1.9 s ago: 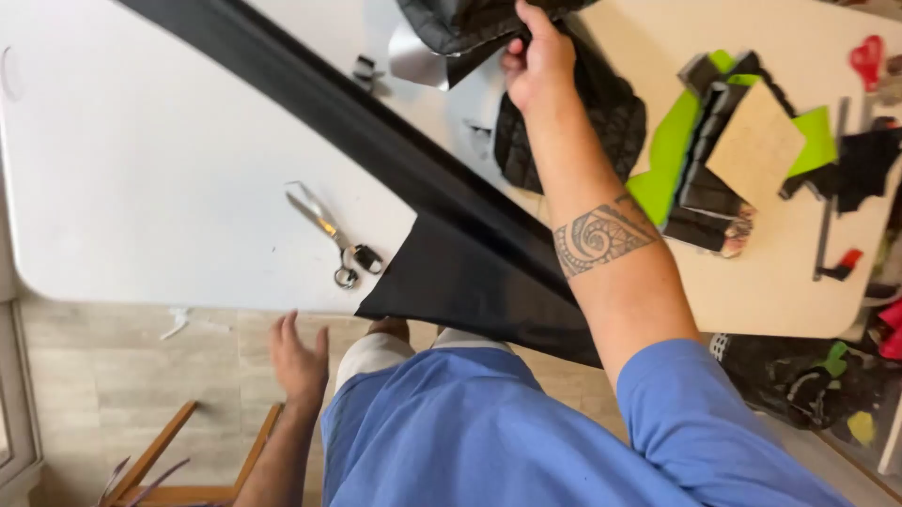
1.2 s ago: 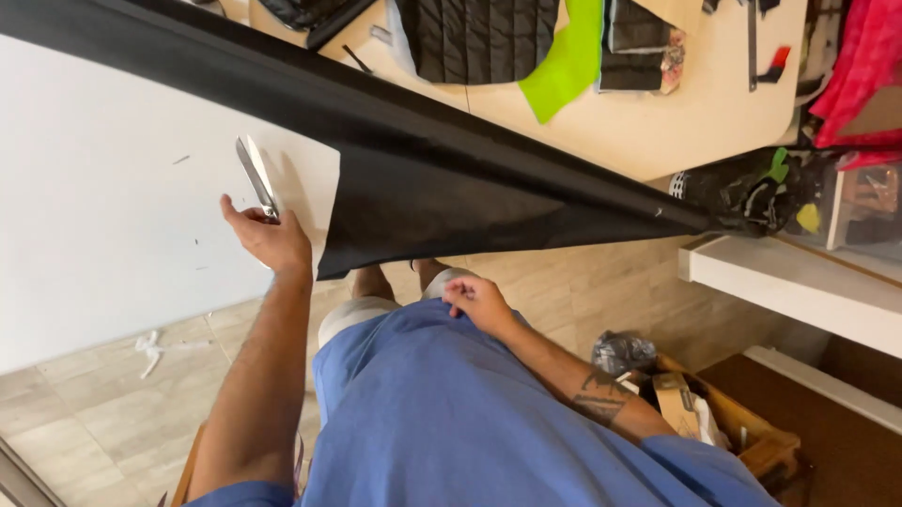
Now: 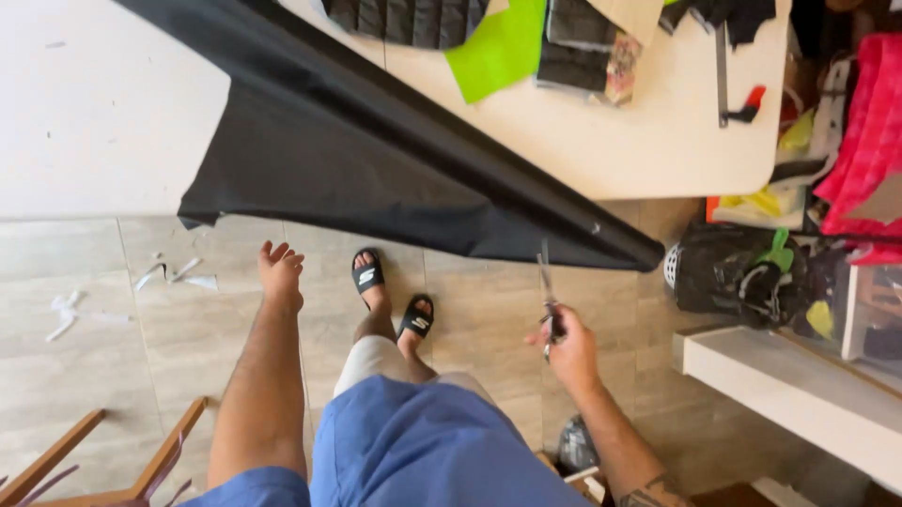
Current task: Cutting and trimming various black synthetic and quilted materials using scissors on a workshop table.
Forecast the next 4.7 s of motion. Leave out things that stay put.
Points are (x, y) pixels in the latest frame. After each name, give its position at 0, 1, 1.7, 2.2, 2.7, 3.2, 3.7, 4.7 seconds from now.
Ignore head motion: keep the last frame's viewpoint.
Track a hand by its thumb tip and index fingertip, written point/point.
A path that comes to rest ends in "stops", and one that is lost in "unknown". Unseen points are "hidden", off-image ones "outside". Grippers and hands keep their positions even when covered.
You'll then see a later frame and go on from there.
large metal tailor's scissors: (550, 307) (505, 146) (341, 34) (446, 156) (439, 319) (419, 324) (417, 310) (395, 244)
roll of black synthetic fabric: (366, 134) (316, 131) (279, 122) (324, 162) (357, 159) (356, 170) (216, 92) (216, 92)
black and silver fabric strip with pointed end: hidden hidden hidden hidden hidden (402, 299) (353, 315) (410, 364)
left hand: (303, 259)/(266, 244) (303, 212)/(291, 204) (374, 250)/(362, 241) (396, 304)/(390, 303) (376, 310)/(371, 309) (375, 312)/(372, 311) (320, 347)/(326, 349) outside
right hand: (532, 333)/(548, 311) (500, 185)/(521, 141) (357, 87)/(370, 39) (438, 199)/(439, 181) (449, 344)/(450, 333) (433, 347)/(437, 340) (427, 338)/(429, 330) (381, 286)/(377, 267)

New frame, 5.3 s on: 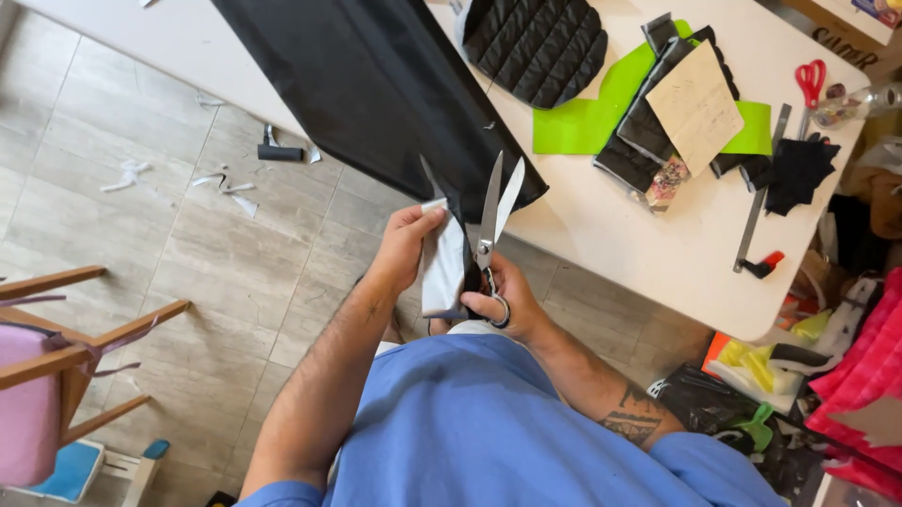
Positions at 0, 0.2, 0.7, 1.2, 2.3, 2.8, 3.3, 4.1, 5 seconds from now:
large metal tailor's scissors: (488, 242) (515, 255) (502, 254) (532, 167) (683, 63) (576, 285) (511, 313) (460, 283) (452, 269)
roll of black synthetic fabric: (374, 85) (374, 85) (374, 85) (374, 85) (374, 85) (414, 135) (431, 171) (429, 180) (427, 178)
black and silver fabric strip with pointed end: (445, 265) (461, 253) (442, 234) (421, 142) (527, 112) stops
left hand: (449, 213)/(450, 217) (466, 193)/(468, 182) (459, 176)/(453, 159) (372, 55)/(367, 54) (487, 59)/(497, 6) (386, 182)/(362, 169) (429, 259)/(427, 262) (411, 268)/(410, 272) (417, 269)/(411, 275)
right hand: (460, 298)/(464, 264) (488, 302)/(494, 276) (495, 299)/(497, 280) (508, 202)/(515, 186) (638, 76)/(655, 74) (562, 313)/(569, 294) (509, 343)/(508, 326) (456, 307)/(464, 300) (453, 295)/(456, 291)

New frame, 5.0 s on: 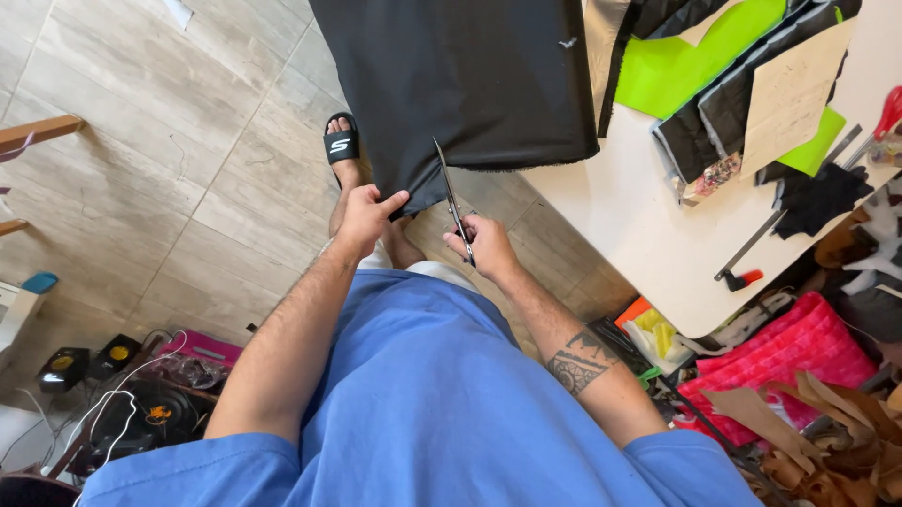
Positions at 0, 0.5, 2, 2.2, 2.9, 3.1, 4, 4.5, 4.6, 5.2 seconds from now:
large metal tailor's scissors: (454, 207) (450, 202) (449, 196) (447, 191) (441, 175) (441, 165) (413, 84) outside outside outside
roll of black synthetic fabric: (458, 77) (458, 73) (460, 67) (460, 65) (460, 53) (463, 51) (484, 14) outside outside outside
right hand: (448, 239)/(452, 234) (443, 233)/(448, 229) (441, 228)/(446, 225) (438, 224)/(444, 221) (432, 209)/(436, 205) (431, 199)/(438, 196) (410, 125)/(417, 126) (365, 2)/(377, 9) outside outside

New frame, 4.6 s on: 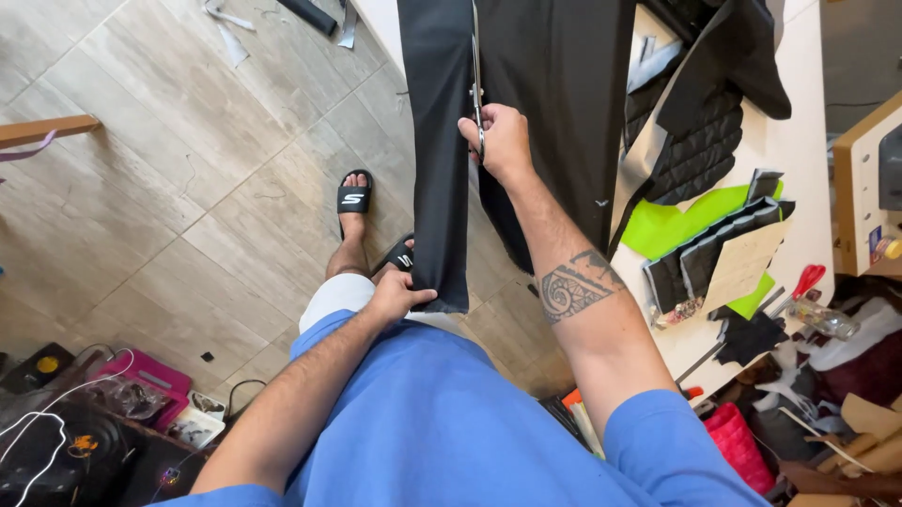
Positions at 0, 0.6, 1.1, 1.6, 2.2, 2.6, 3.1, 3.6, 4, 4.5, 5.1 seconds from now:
large metal tailor's scissors: (478, 89) (476, 30) outside outside outside (757, 245) (687, 301) (614, 342) (639, 245) (606, 225) (656, 221)
roll of black synthetic fabric: (550, 92) (558, 53) outside (542, 35) (552, 39) (552, 39) (552, 39) (541, 143) (549, 132) (519, 98) (533, 115)
black and silver fabric strip: hidden hidden hidden (434, 137) (434, 151) (652, 121) (688, 152) stops
left hand: (434, 293)/(426, 292) (439, 297)/(428, 298) (444, 290)/(432, 295) (443, 293)/(428, 299) (518, 241)/(512, 226) (750, 202)/(758, 181) (594, 217)/(593, 204) (520, 242)/(502, 212) (511, 256)/(498, 234) (480, 261)/(461, 234) (505, 270)/(494, 252)
right hand: (460, 126)/(467, 132) (458, 63)/(465, 75) (535, 35)/(536, 36) outside (756, 27)/(739, 26) (736, 262)/(719, 260) (670, 316)/(659, 313) (594, 361)/(592, 355) (606, 259)/(631, 252) (569, 253)/(604, 231) (617, 243)/(667, 232)

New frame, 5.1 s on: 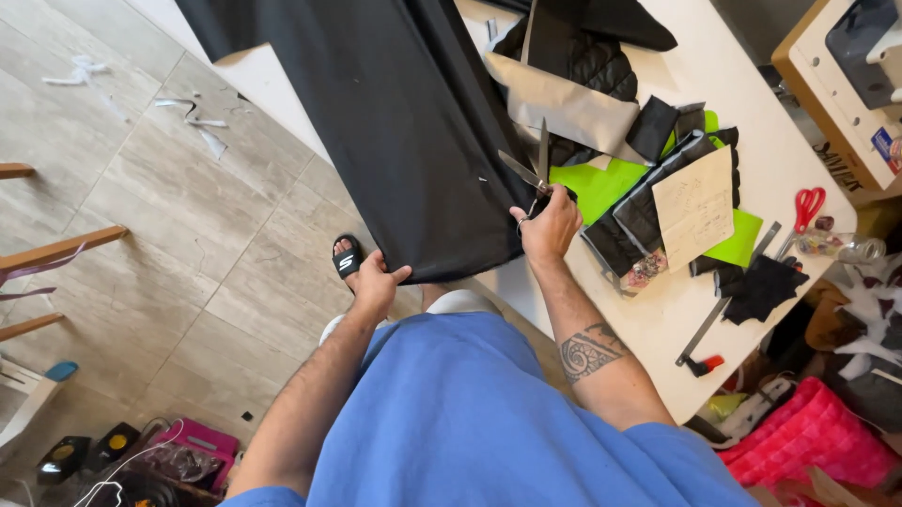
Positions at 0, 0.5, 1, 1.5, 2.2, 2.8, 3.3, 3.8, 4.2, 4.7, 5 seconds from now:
large metal tailor's scissors: (540, 183) (518, 201) (535, 205) (470, 345) (437, 315) (433, 307) (433, 302) (431, 296) (428, 292) (421, 280) (418, 275)
roll of black synthetic fabric: (395, 120) (396, 146) (404, 159) (409, 184) (408, 194) (408, 190) (409, 187) (409, 186) (406, 184) (412, 180) (409, 177)
left hand: (417, 267)/(404, 253) (411, 301)/(402, 283) (394, 304)/(386, 291) (385, 307)/(378, 294) (382, 307)/(375, 293) (382, 307)/(375, 292) (392, 293)/(379, 287) stops
right hand: (514, 215)/(552, 190) (495, 232)/(528, 206) (506, 230)/(544, 207) (469, 372)/(471, 363) (431, 340)/(436, 334) (429, 334)/(432, 331) (428, 329)/(432, 327) (426, 322)/(431, 318) (424, 318)/(429, 316) (416, 306)/(421, 306) (415, 302)/(420, 301)

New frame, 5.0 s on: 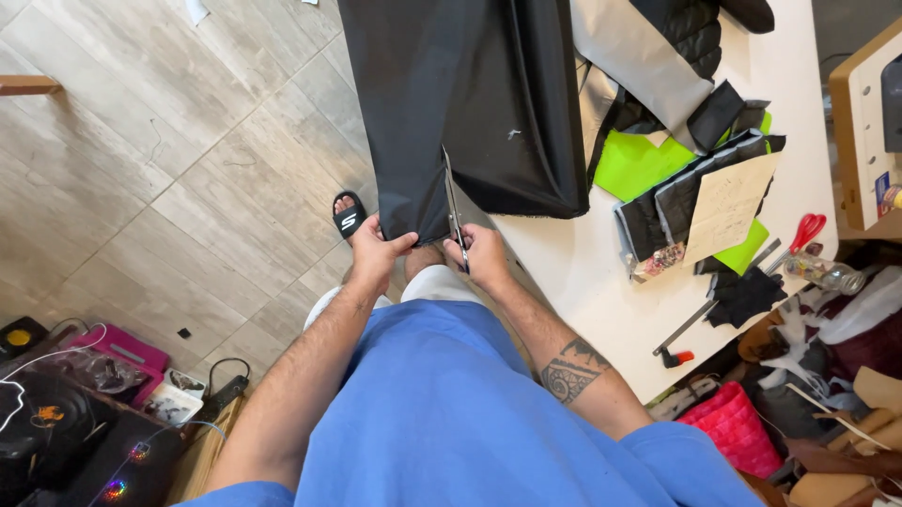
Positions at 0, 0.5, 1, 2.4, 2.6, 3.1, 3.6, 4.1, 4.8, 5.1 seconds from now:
large metal tailor's scissors: (455, 214) (450, 157) (434, 23) outside outside outside outside outside outside outside
roll of black synthetic fabric: (472, 99) (479, 88) (497, 6) outside outside outside outside stops
black and silver fabric strip: hidden hidden hidden (393, 61) (396, 59) (389, 61) (365, 67) (295, 93) (581, 177) (651, 111)
left hand: (418, 233)/(399, 216) (417, 235)/(399, 218) (425, 237)/(408, 225) (429, 227)/(410, 217) (428, 227)/(409, 220) (423, 229)/(404, 223) (395, 227)/(360, 211) (298, 134)/(277, 99) (473, 212)/(509, 137) (558, 47)/(581, 16)
right hand: (446, 243)/(450, 244) (439, 190)/(445, 195) (420, 57)/(429, 71) outside outside outside outside (456, 44)/(452, 19) (647, 177)/(666, 165) (725, 154)/(723, 158)

